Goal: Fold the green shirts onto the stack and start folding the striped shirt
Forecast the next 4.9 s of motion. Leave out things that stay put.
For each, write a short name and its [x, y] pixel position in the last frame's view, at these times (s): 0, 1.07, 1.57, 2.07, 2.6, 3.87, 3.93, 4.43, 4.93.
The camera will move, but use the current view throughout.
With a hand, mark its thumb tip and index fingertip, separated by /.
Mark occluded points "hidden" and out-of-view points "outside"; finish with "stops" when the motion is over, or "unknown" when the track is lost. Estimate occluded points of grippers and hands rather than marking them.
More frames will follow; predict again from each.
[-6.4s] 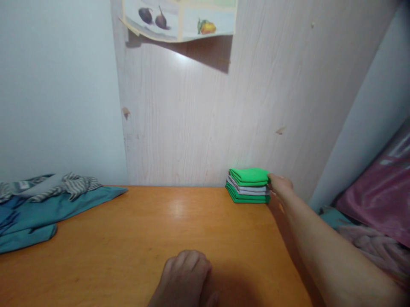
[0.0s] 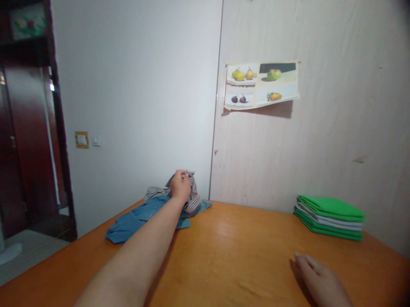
grey striped polo shirt: [189, 194] [271, 296] [272, 298] [260, 286] [261, 285] [274, 287] [276, 286] [256, 266] [249, 253]
left hand: [188, 176]/[187, 173] [230, 243]/[230, 242] [235, 271]/[244, 274] [210, 233]/[213, 230] [222, 233]/[223, 235] outside/[274, 290] outside/[281, 301] [235, 268]/[244, 270] outside/[272, 302]
right hand: [295, 258]/[298, 273] [293, 254]/[295, 274] [289, 278]/[289, 283] unknown

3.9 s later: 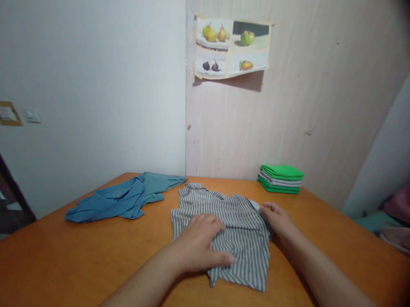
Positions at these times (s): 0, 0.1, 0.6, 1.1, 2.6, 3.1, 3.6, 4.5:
grey striped polo shirt: [227, 232] [229, 231] [216, 220] [211, 213] [207, 226] [202, 223] [217, 238] [223, 240]
left hand: [231, 261]/[228, 234] [233, 281]/[232, 240] [199, 225]/[207, 225] [218, 256]/[226, 242] [206, 204]/[206, 206] [192, 192]/[191, 192] [185, 201]/[180, 207] [218, 230]/[217, 237]
right hand: [260, 210]/[260, 208] [258, 211]/[260, 209] [258, 209]/[255, 211] [253, 222]/[246, 215] [232, 241]/[220, 223] [241, 220]/[242, 226] [253, 215]/[255, 226] [246, 215]/[242, 217]

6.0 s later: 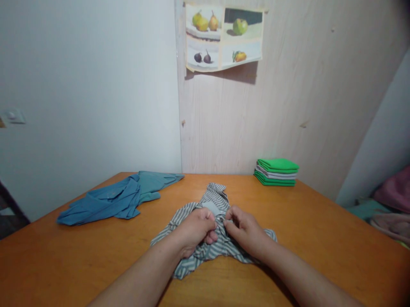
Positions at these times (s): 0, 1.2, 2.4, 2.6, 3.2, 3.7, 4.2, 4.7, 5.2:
left hand: [217, 226]/[215, 223] [219, 227]/[216, 226] [214, 220]/[213, 223] [221, 233]/[217, 232] [214, 234]/[215, 234] [216, 236]/[219, 221] [215, 236]/[218, 220] [221, 236]/[222, 221] [216, 239]/[220, 224]
right hand: [227, 224]/[227, 224] [224, 225]/[226, 227] [236, 208]/[238, 213] [234, 209]/[235, 214] [228, 234]/[227, 240] [226, 234]/[226, 238] [225, 235]/[226, 236] [225, 230]/[224, 234] [223, 229]/[225, 229]

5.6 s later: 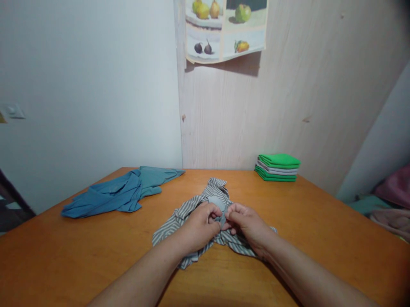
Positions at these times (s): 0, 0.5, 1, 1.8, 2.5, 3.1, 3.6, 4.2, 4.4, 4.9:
grey striped polo shirt: [222, 226] [222, 229] [223, 222] [233, 236] [218, 238] stops
left hand: [219, 226]/[221, 220] [221, 226]/[222, 225] [213, 232]/[220, 216] [233, 231]/[226, 224] [218, 225]/[216, 223] [219, 222]/[216, 217] [217, 223]/[215, 218] [221, 224]/[215, 218] stops
right hand: [225, 214]/[228, 217] [224, 218]/[229, 216] [245, 197]/[252, 196] [236, 202]/[238, 196] [226, 219]/[229, 222] [225, 222]/[227, 224] [222, 223]/[224, 225] [223, 224]/[225, 226] [225, 225]/[226, 228] [225, 226]/[227, 229]

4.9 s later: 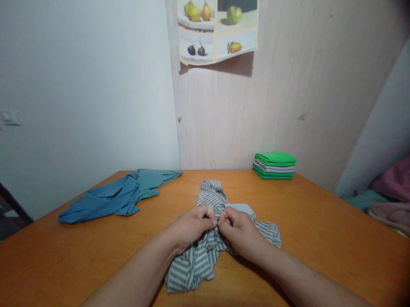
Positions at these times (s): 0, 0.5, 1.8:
left hand: [218, 226]/[213, 223] [215, 227]/[217, 222] [217, 216]/[210, 212]
right hand: [223, 226]/[224, 229] [219, 220]/[220, 228] [232, 210]/[237, 216]

